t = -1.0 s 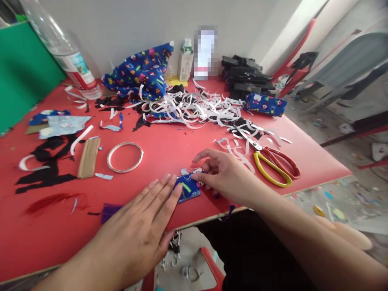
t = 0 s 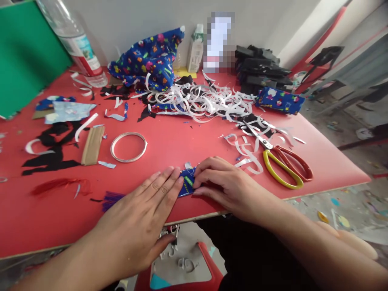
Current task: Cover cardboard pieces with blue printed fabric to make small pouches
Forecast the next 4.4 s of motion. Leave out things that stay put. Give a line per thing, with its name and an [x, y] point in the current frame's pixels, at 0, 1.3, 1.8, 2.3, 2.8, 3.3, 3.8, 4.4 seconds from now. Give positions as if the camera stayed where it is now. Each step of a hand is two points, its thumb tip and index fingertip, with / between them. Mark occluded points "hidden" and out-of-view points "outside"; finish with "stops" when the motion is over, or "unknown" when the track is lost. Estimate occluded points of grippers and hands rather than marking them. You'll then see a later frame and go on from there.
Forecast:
blue printed fabric pouch with purple tassel: [181, 185] [181, 185] [196, 160] [191, 141] [191, 157] [169, 153] [179, 154] [190, 159]
left hand: [173, 226]/[183, 182] [170, 225]/[191, 188] [150, 163]/[133, 128] [208, 127]/[189, 137] [204, 146]/[193, 153] [185, 141]/[176, 140] [191, 141]/[177, 141] [208, 151]/[190, 145]
right hand: [194, 190]/[193, 190] [200, 171]/[194, 166] [202, 162]/[201, 154] [211, 144]/[204, 146] [191, 170]/[204, 182] [196, 161]/[208, 175] [197, 159]/[199, 157] [205, 148]/[205, 155]

